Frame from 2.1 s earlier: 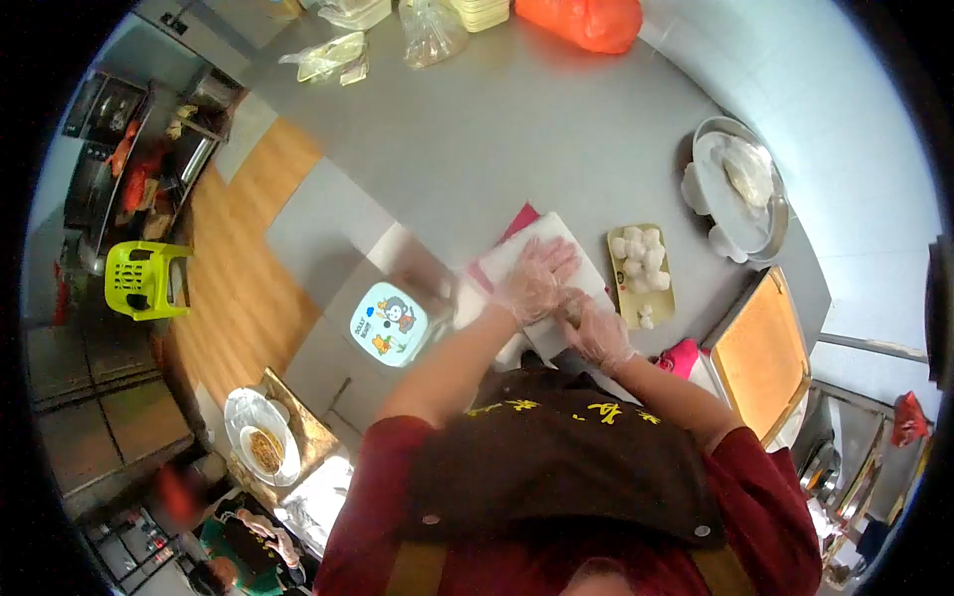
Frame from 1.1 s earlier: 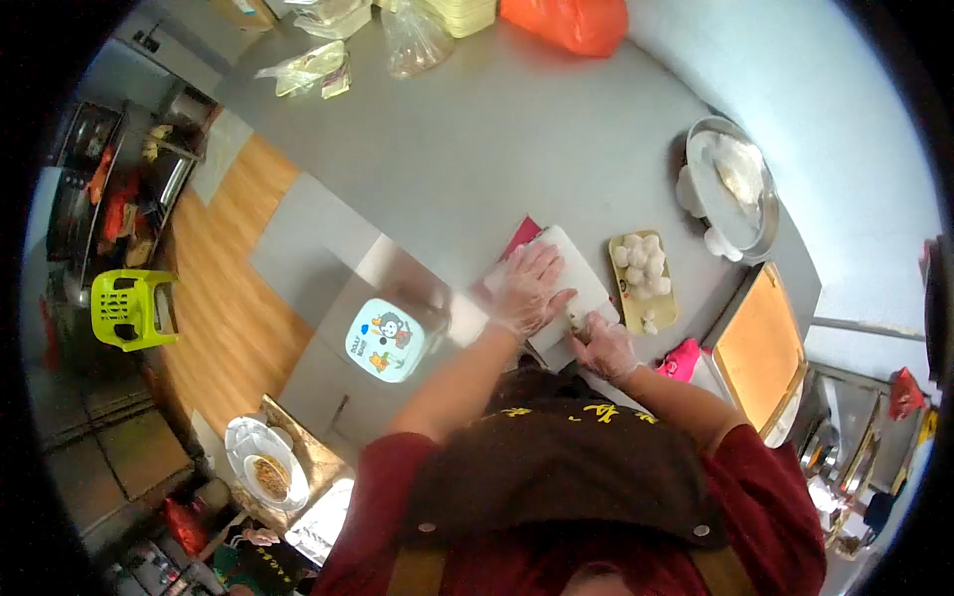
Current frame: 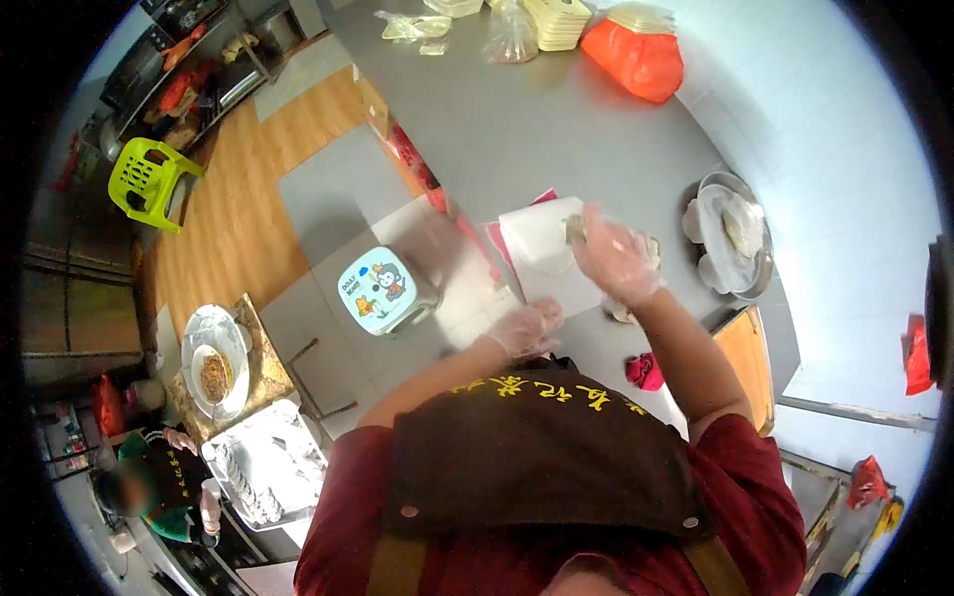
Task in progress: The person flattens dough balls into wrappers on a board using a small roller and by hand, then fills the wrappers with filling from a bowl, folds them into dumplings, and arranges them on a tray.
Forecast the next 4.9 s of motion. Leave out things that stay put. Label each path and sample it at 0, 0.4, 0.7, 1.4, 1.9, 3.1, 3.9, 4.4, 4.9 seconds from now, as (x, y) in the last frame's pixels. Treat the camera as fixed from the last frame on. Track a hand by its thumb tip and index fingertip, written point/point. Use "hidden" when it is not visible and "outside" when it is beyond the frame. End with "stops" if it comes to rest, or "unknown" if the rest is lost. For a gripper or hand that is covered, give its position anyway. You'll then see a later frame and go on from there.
white dough press with wooden handle: (546, 238) (541, 211) (543, 212) (542, 229) (559, 250) stops
white dough piece: hidden (548, 247) (553, 245) (552, 284) (591, 253) (713, 186) stops
white dough piece: hidden hidden hidden hidden hidden hidden (650, 269) (645, 264) (590, 286)
left hand: (557, 344)/(556, 321) (527, 260)/(509, 233) (529, 230)/(504, 223) (550, 280)/(543, 271) (580, 235)/(574, 231) (687, 185)/(675, 174) (576, 267)/(573, 267) (580, 290)/(578, 287) (590, 294)/(595, 268)
right hand: (583, 245)/(593, 235) (573, 174)/(573, 174) (570, 187)/(575, 176) (587, 208)/(584, 207) (615, 268)/(617, 247) (710, 212)/(710, 207) (653, 263)/(652, 259) (651, 260)/(658, 250) (600, 298)/(598, 288)

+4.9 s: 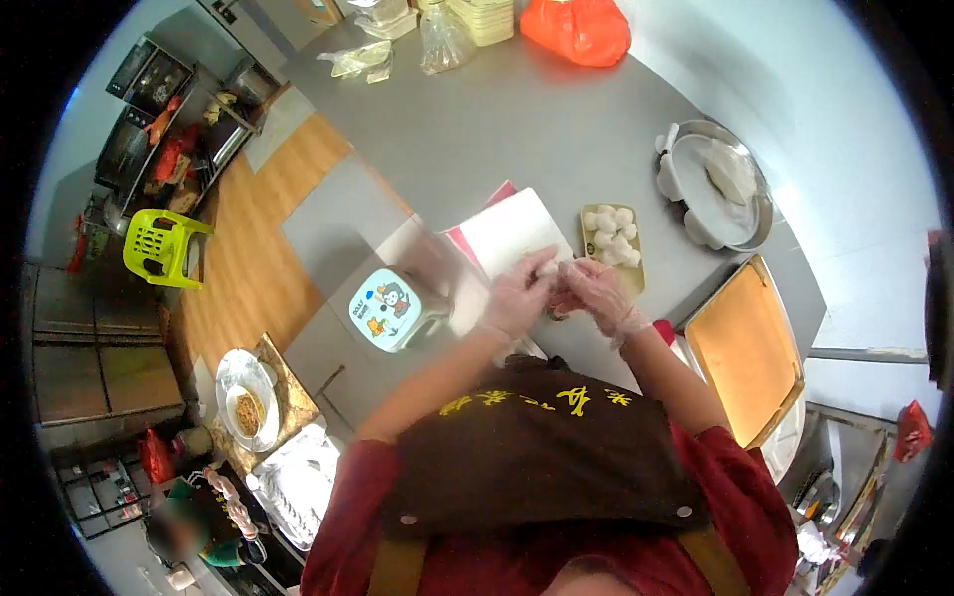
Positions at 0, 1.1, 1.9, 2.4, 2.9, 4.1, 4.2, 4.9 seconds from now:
white dough press with wooden handle: (516, 237) (513, 238) (518, 235) (517, 239) (518, 244) (488, 211) stops
white dough piece: (550, 270) hidden hidden hidden hidden hidden hidden (492, 218)
left hand: (548, 278)/(549, 251) (481, 253)/(477, 242) (538, 245)/(536, 216) (536, 241)/(529, 214) (534, 255)/(525, 238) (476, 242)/(483, 240) (470, 231)/(479, 230) (482, 230)/(487, 223)
right hand: (563, 280)/(564, 270) (531, 283)/(549, 270) (536, 295)/(550, 278) (531, 285)/(551, 281) (534, 284)/(550, 278) (503, 176)/(509, 175) (501, 169)/(506, 167) (501, 166)/(506, 166)

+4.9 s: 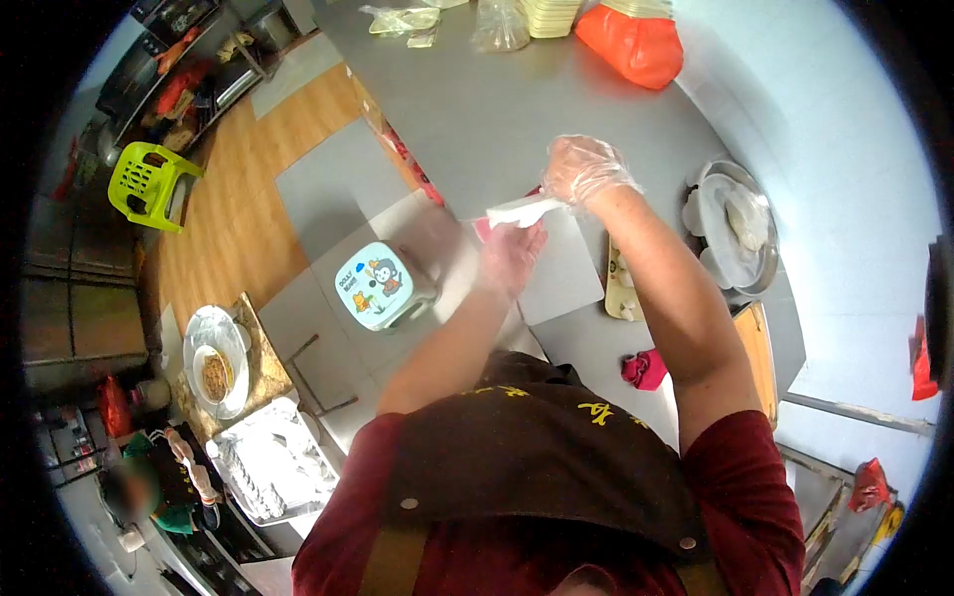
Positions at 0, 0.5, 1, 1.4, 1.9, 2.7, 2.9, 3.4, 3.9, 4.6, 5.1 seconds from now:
white dough press with wooden handle: (528, 207) (529, 217) (538, 245) stops
white dough piece: (525, 218) (535, 230) (440, 316) (393, 368) (268, 451) (283, 517) (283, 518) (281, 512) hidden hidden hidden
left hand: (512, 227)/(519, 221) (527, 240)/(529, 231) (445, 324)/(440, 306) (361, 390)/(363, 372) (263, 457)/(267, 449) (273, 520)/(277, 518) (274, 522)/(277, 521) (276, 520)/(277, 519) (298, 524)/(293, 528) (348, 368)/(350, 364) (442, 343)/(445, 338)
right hand: (562, 171)/(564, 171) (562, 173)/(561, 171) (562, 280)/(565, 259) (426, 323)/(419, 345) (290, 424)/(295, 415) (292, 451)/(303, 441) (295, 450)/(305, 440) (303, 443)/(313, 435) (317, 443)/(327, 434) (631, 305)/(631, 283) (638, 282)/(641, 255)

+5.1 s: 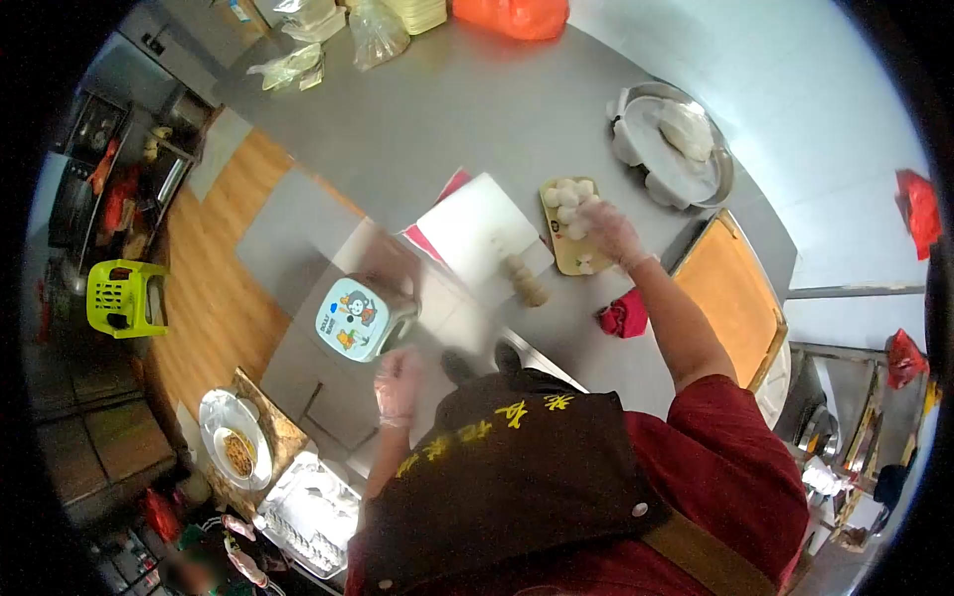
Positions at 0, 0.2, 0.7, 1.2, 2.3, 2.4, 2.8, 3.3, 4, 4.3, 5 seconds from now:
white dough press with wooden handle: (477, 229) (477, 229) (477, 229) (477, 227) (479, 225) (479, 225) (478, 223) (482, 231) (486, 229) (472, 226) (441, 198)
white dough piece: (577, 228) (588, 220) (580, 236) (472, 263) hidden hidden hidden hidden hidden hidden hidden
left hand: (411, 356)/(414, 350) (408, 338)/(409, 333) (544, 276)/(536, 241) (485, 279)/(481, 248) (507, 245)/(504, 218) (508, 246)/(505, 219) (508, 239)/(502, 207) unknown
right hand: (590, 231)/(583, 203) (596, 222)/(598, 206) (595, 225)/(574, 227) (511, 288)/(519, 252) (500, 273)/(516, 260) (498, 272)/(515, 257) (501, 274)/(516, 262) (507, 281)/(519, 265) (515, 288)/(504, 265) (520, 261)/(514, 242) (453, 154)/(457, 148)

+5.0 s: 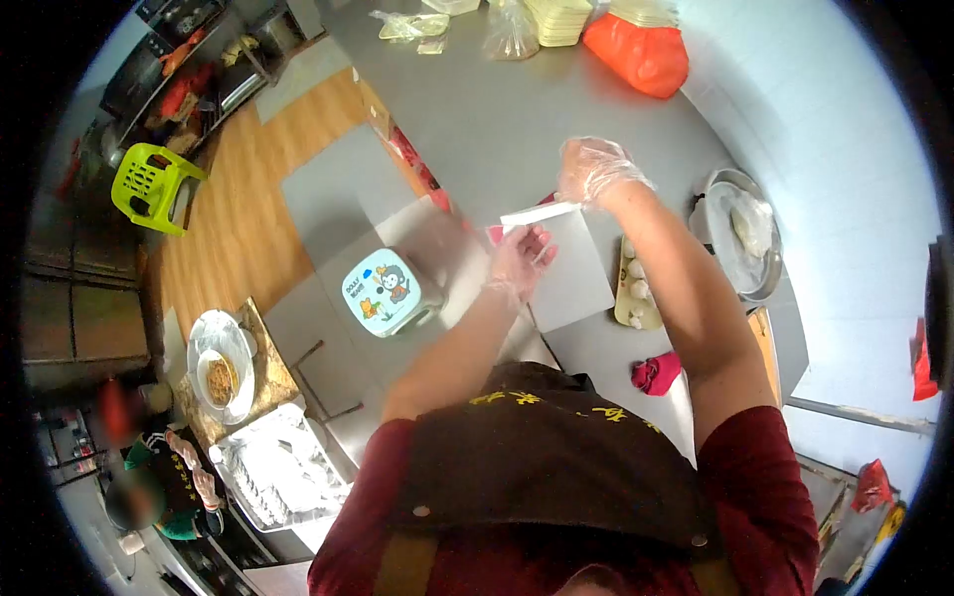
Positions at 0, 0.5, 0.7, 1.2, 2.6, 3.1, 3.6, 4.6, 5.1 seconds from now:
white dough press with wooden handle: (541, 213) (540, 214) (539, 214) (540, 217) (558, 253) stops
white dough piece: hidden (537, 224) (533, 226) (533, 258) (263, 521) hidden hidden hidden hidden
white dough piece: hidden hidden hidden hidden hidden hidden hidden (622, 319) (590, 307)
left hand: (520, 230)/(530, 225) (532, 237)/(534, 229) (537, 233)/(537, 228) (526, 260)/(527, 244) (263, 529)/(262, 527) (280, 538)/(283, 544) (318, 418)/(318, 411) (627, 335)/(638, 297) (593, 322)/(604, 290)
right hand: (577, 180)/(578, 175) (576, 183)/(577, 180) (574, 182)/(577, 176) (571, 183)/(576, 180) (342, 430)/(336, 413) (340, 443)/(338, 428) (477, 383)/(484, 377) (638, 316)/(621, 315) (609, 310)/(607, 307)

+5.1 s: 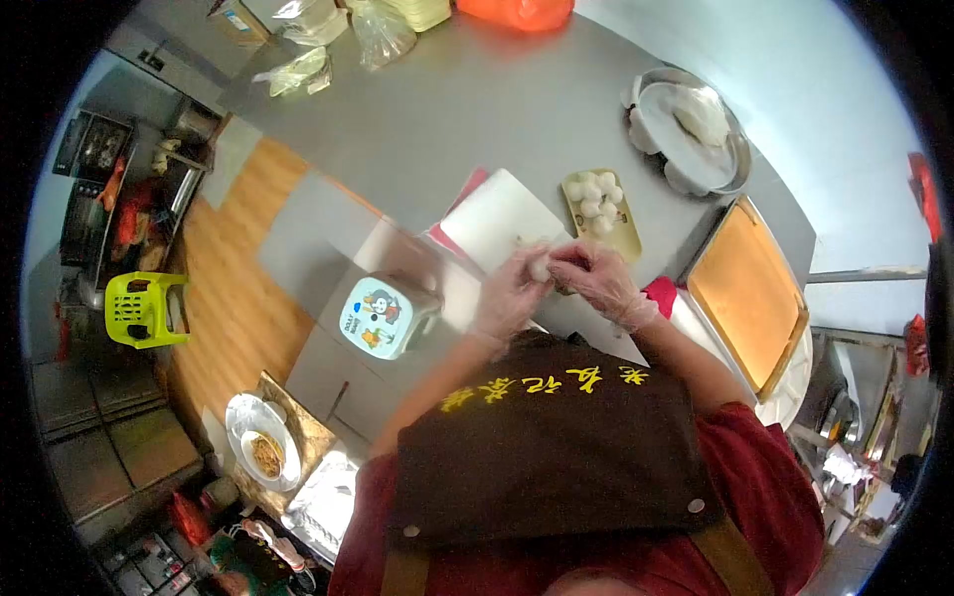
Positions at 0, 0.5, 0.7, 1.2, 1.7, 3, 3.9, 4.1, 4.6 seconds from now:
white dough press with wooden handle: (502, 223) (502, 223) (502, 223) (500, 226) (470, 208) (506, 224) (505, 225) (511, 221) (467, 198)
white dough piece: (538, 270) (543, 272) (535, 273) (520, 310) hidden hidden hidden hidden hidden
left hand: (548, 283)/(545, 248) (553, 285)/(555, 259) (543, 282)/(545, 261) (522, 311)/(524, 293) (496, 236)/(487, 224) (514, 216)/(503, 189) (534, 317)/(530, 300) (538, 319)/(534, 297) (517, 287)/(513, 280)
right hand: (559, 266)/(558, 262) (619, 269)/(623, 267) (622, 295)/(631, 294) (540, 281)/(543, 250) (485, 180)/(501, 180) (527, 269)/(545, 256) (530, 270)/(545, 259) (542, 270)/(539, 255) (462, 165)/(481, 158)

